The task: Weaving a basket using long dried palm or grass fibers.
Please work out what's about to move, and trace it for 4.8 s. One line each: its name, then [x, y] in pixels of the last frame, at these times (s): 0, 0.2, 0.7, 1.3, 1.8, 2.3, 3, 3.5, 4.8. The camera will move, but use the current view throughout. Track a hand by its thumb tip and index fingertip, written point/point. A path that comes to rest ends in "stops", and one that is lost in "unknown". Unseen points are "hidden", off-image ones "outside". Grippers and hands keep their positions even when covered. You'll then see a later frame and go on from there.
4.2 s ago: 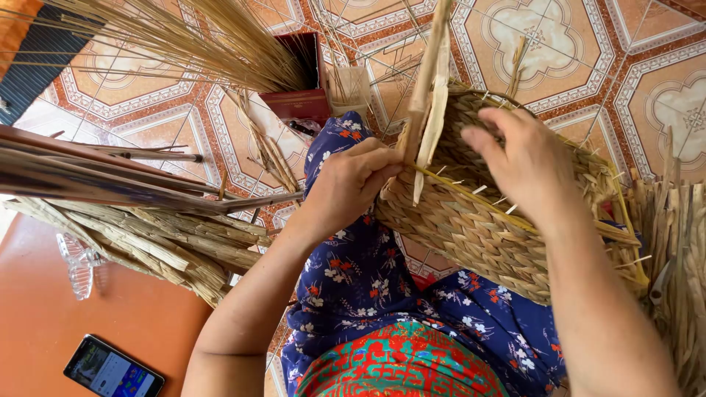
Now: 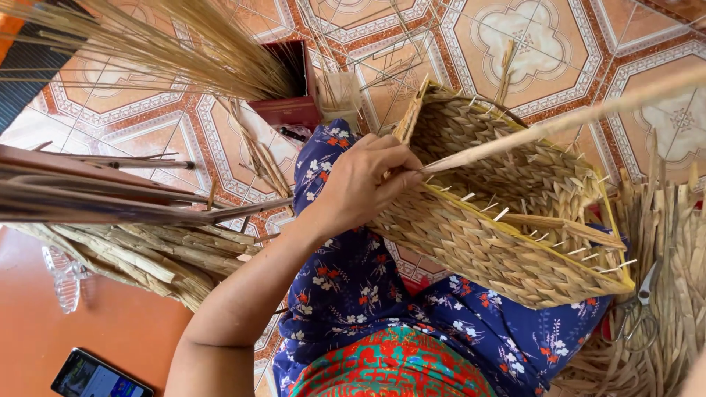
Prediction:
long flat dried fiber strip: [563, 121] [513, 88] [525, 97] [478, 87] [482, 84] [480, 73] [464, 81] [455, 76] hidden
left hand: [420, 177]/[413, 169] [415, 178]/[413, 168] [407, 188]/[406, 168] [410, 193]/[409, 167] [417, 196]/[428, 166] [420, 172]/[416, 159] [415, 169]/[409, 163] [413, 163]/[409, 156] [402, 183]/[420, 173]
right hand: outside/[674, 23] [593, 45]/[571, 63] [499, 63]/[484, 80] [474, 74]/[462, 91] [464, 82]/[453, 98] [445, 118]/[435, 128] [444, 140]/[443, 147] [404, 221]/[417, 214] unknown

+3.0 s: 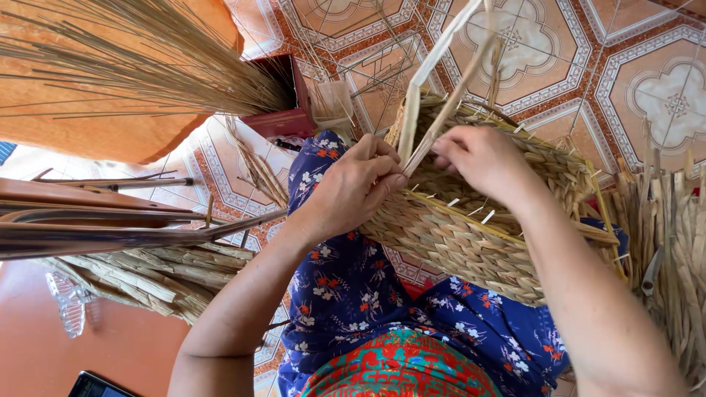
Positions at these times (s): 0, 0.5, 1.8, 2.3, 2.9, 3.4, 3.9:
woven rectangular basket: [480, 210] [500, 203] [495, 198] [498, 206] [491, 202] [484, 201] [484, 207]
long flat dried fiber strip: [447, 94] [435, 92] hidden hidden [472, 86] [480, 100] [425, 102]
left hand: [403, 182]/[398, 177] [400, 178]/[397, 171] [392, 197]/[408, 187] [414, 199]/[411, 193] [404, 206]/[404, 189] [401, 204]/[398, 187] [399, 207]/[391, 184]
right hand: [431, 151]/[432, 157] [395, 235]/[406, 228] unknown

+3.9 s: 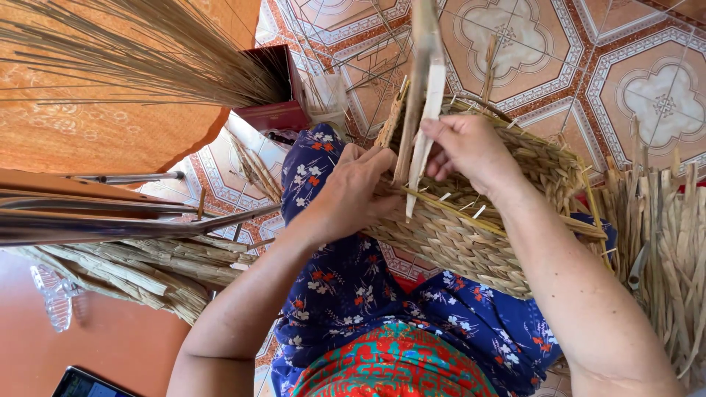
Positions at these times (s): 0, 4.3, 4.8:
left hand: [397, 200]/[389, 176] [423, 201]/[418, 181] [414, 189]/[415, 185]

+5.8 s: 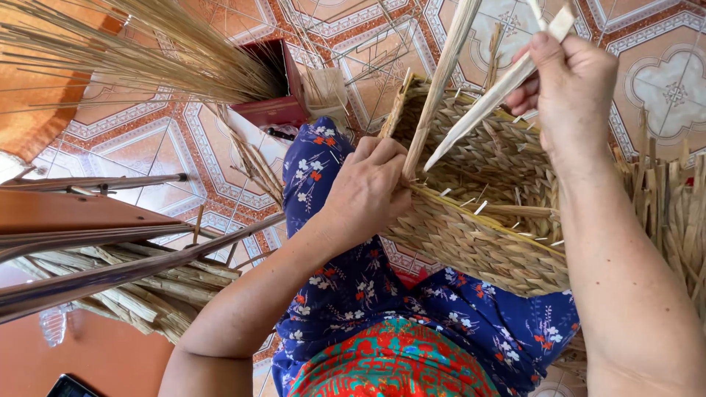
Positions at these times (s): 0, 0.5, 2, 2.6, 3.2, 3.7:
long flat dried fiber strip: [480, 105] [463, 106] [465, 108] [460, 107] [459, 102] [445, 107]
right hand: [538, 37]/[517, 59] [500, 49]/[484, 66] [499, 49]/[482, 69] [479, 67]/[465, 87] [446, 115]/[438, 122] [433, 134]/[424, 141]

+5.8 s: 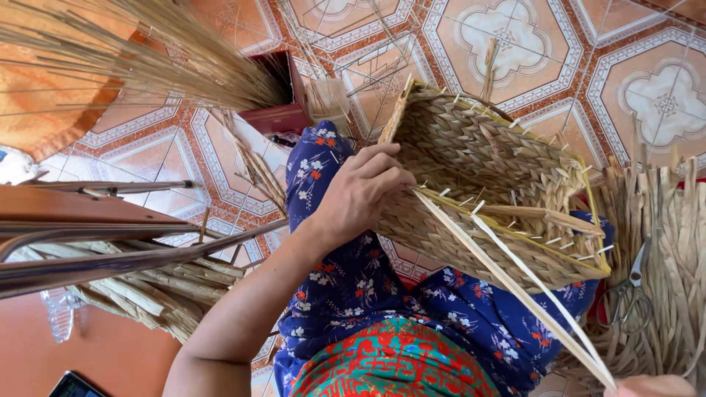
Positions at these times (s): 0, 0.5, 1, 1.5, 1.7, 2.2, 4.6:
long flat dried fiber strip: hidden [558, 335] [525, 315] [481, 273] [479, 270] [480, 273] [476, 78]
thin dried fiber sliver: hidden [547, 296] [444, 134] [299, 124] [303, 106] [335, 137] hidden
left hand: [401, 189]/[411, 180] [543, 301]/[563, 257] [411, 74]/[440, 83] [257, 36]/outside [374, 159]/[367, 120] [378, 176]/[388, 159] [411, 169]/[414, 164]

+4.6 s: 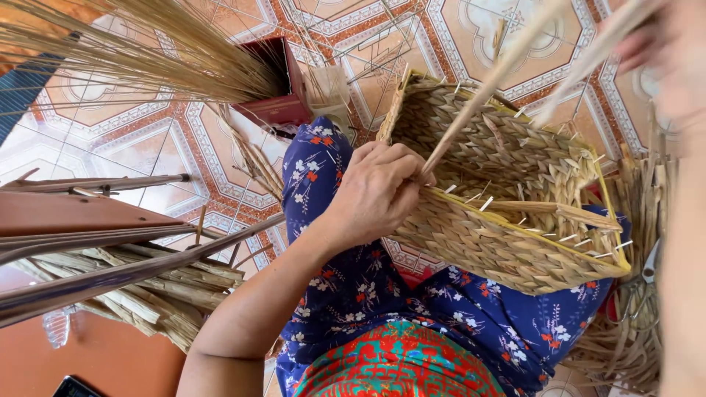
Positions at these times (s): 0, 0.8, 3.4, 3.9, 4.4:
woven rectangular basket: [502, 187] [496, 201] [498, 191] [499, 189] [491, 192]
long flat dried fiber strip: [491, 83] [452, 115] hidden [549, 90] [505, 122]
left hand: [419, 184]/[422, 179] [412, 199]/[407, 178] [427, 187]/[419, 184] [423, 189]/[420, 183] [414, 203]/[415, 181]
right hand: [625, 2]/[600, 20] [455, 118]/[444, 127] unknown

